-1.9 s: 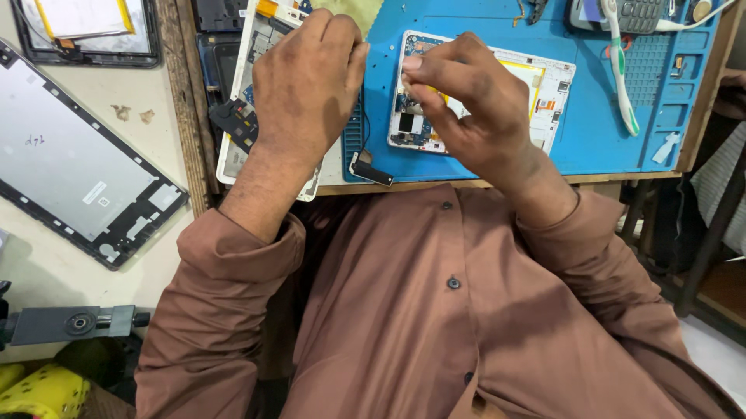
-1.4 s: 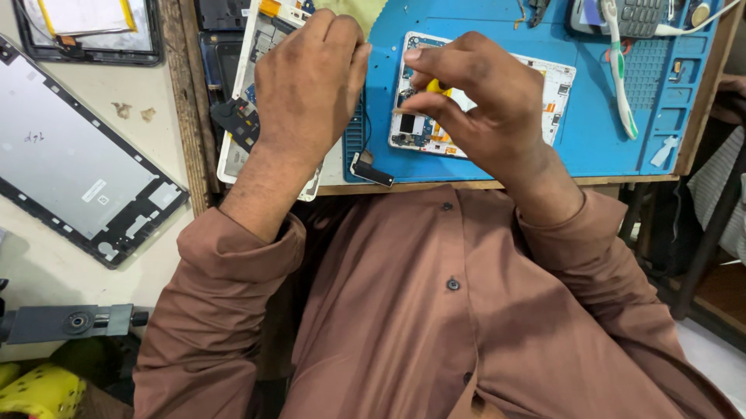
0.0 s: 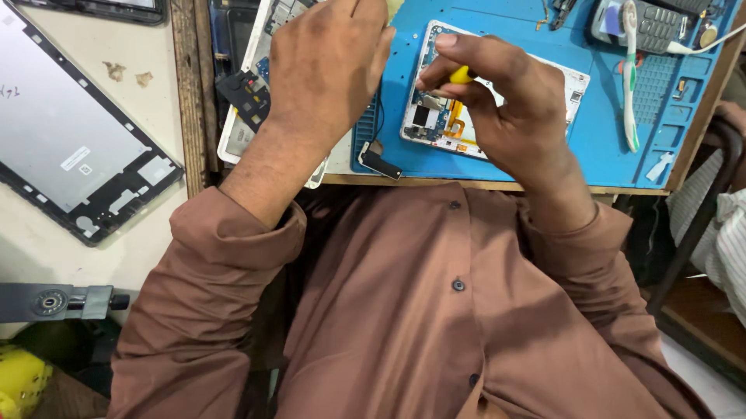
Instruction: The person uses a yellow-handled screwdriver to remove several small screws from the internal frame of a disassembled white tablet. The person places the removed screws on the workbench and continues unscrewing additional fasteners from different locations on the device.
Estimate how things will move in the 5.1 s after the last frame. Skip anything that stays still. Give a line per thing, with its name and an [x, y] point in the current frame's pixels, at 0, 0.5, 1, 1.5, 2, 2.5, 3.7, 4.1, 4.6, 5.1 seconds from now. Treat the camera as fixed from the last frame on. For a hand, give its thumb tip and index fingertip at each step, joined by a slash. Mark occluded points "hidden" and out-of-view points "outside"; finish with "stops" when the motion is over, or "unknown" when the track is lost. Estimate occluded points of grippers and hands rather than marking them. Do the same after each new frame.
yellow and black screwdriver: [459, 76] [458, 72] [440, 86] [451, 80] [460, 70] [455, 72] [567, 96] [565, 98] [561, 106] [588, 124]
left hand: [391, 32]/[373, 18] [393, 32]/[376, 16] [395, 31]/[374, 14] [393, 31]/[376, 15] [396, 32]/[377, 17] [390, 35]/[379, 15] [396, 28]/[400, 22] [397, 33]/[407, 22] [412, 16]/[413, 5] [461, 79]/[456, 86]
right hand: [435, 77]/[446, 40] [456, 76]/[442, 43] [443, 79]/[426, 51] [447, 76]/[435, 54] [468, 75]/[448, 36] [456, 67]/[445, 39] [562, 91]/[626, 63] [562, 92]/[623, 69] [557, 103]/[615, 77] [593, 124]/[625, 113]

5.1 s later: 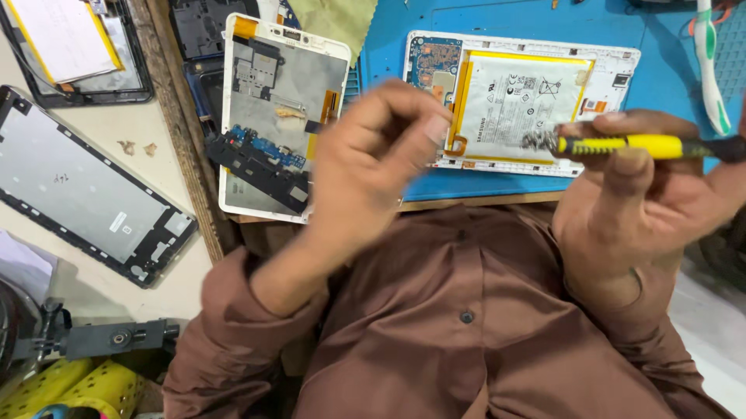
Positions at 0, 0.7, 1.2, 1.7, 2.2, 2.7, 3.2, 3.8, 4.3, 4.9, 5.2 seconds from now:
yellow and black screwdriver: [629, 145] [624, 198] [620, 194] [619, 199] [638, 180] [590, 155] [595, 130] [589, 132] stops
left hand: [439, 125]/[438, 129] [479, 171]/[495, 174] [479, 170]/[494, 172] [484, 176]/[494, 176] [464, 139]/[466, 131] [368, 72]/[357, 80] [372, 81]/[347, 99] [375, 80]/[350, 96] stops
right hand: [631, 152]/[691, 124] [623, 190]/[727, 172] [619, 188]/outside [616, 192]/[736, 193] [627, 180]/[735, 162] [606, 157]/[703, 120] [598, 133]/[688, 94] [590, 136]/[686, 92] stops

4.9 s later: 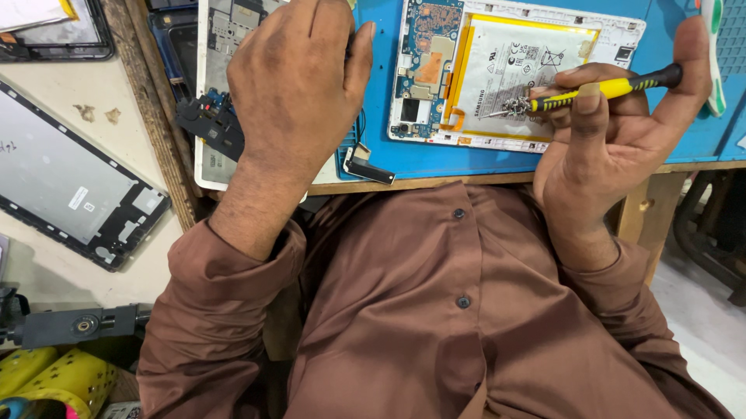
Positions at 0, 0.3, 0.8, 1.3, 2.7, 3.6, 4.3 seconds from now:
right hand: [587, 96]/[685, 51] [586, 96]/[684, 50] [584, 95]/[685, 49] [583, 93]/[680, 48] [579, 96]/[679, 44] [575, 97]/[675, 44] [575, 95]/[672, 42]

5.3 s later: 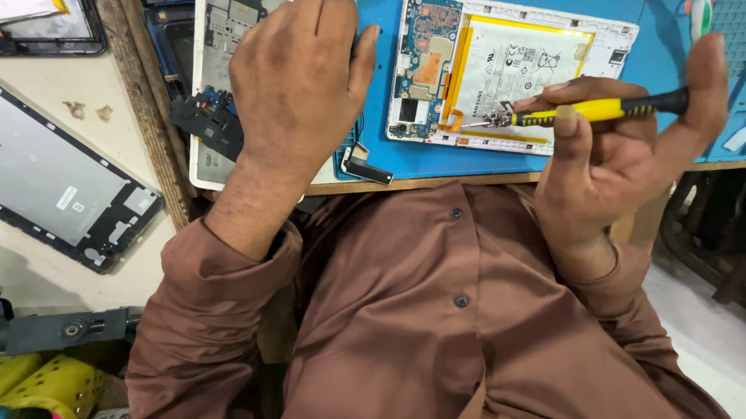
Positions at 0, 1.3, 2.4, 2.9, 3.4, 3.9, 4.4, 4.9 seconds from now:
yellow and black screwdriver: [577, 113] [463, 116] [445, 116] [441, 113] [448, 112] [450, 113] [442, 116] [455, 104]
right hand: [577, 114]/[720, 62] [454, 115]/[506, 78] [429, 127]/[455, 83] [421, 123]/[442, 86] [425, 114]/[447, 80] [424, 117]/[441, 85] [431, 117]/[439, 87] [431, 106]/[451, 67]

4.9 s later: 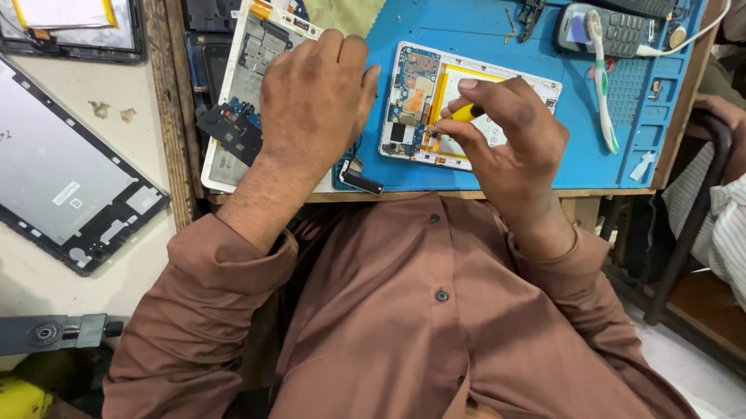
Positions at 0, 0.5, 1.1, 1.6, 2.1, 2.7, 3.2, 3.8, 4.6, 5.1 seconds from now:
yellow and black screwdriver: [460, 114] [455, 121] [456, 125] [453, 125] [444, 131] [453, 130] [450, 131] [447, 130] [482, 124] [572, 114]
right hand: [438, 120]/[463, 83] [439, 133]/[458, 100] [451, 121]/[458, 97] [452, 124]/[452, 101] [443, 130]/[446, 112] [452, 128]/[467, 102] [449, 128]/[458, 106] [441, 128]/[459, 100] [478, 128]/[544, 90] [569, 119]/[633, 89]

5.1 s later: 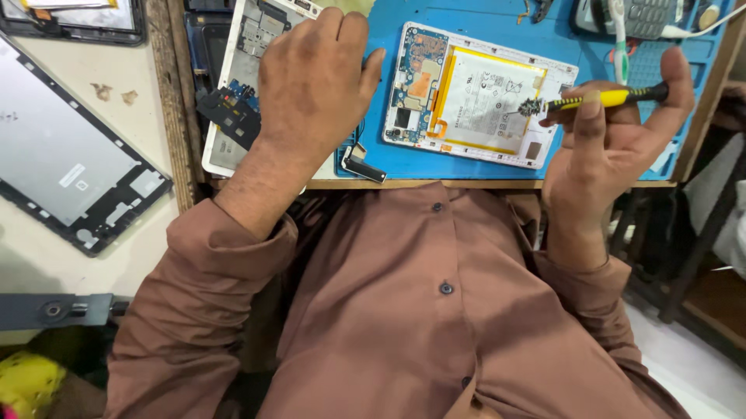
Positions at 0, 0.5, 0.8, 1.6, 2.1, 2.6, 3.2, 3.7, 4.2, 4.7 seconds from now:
yellow and black screwdriver: [592, 100] [554, 100] [545, 95] [544, 94] [546, 93] [548, 94] [548, 95] [541, 100] stops
left hand: [381, 53]/[355, 46] [389, 49]/[360, 47] [390, 49]/[362, 47] [406, 89]/[424, 79] [403, 85]/[425, 73] [397, 78]/[425, 64] [386, 69]/[427, 51] [352, 42]/[388, 6] [367, 51]/[362, 44] [369, 55]/[360, 47]
right hand: [588, 106]/[664, 71] [553, 100]/[616, 57] [543, 95]/[602, 51] [543, 93]/[599, 49] [544, 92]/[600, 48] [546, 95]/[603, 49] [543, 95]/[600, 53] [536, 105]/[592, 64] [534, 110]/[589, 67] [534, 109]/[586, 72]

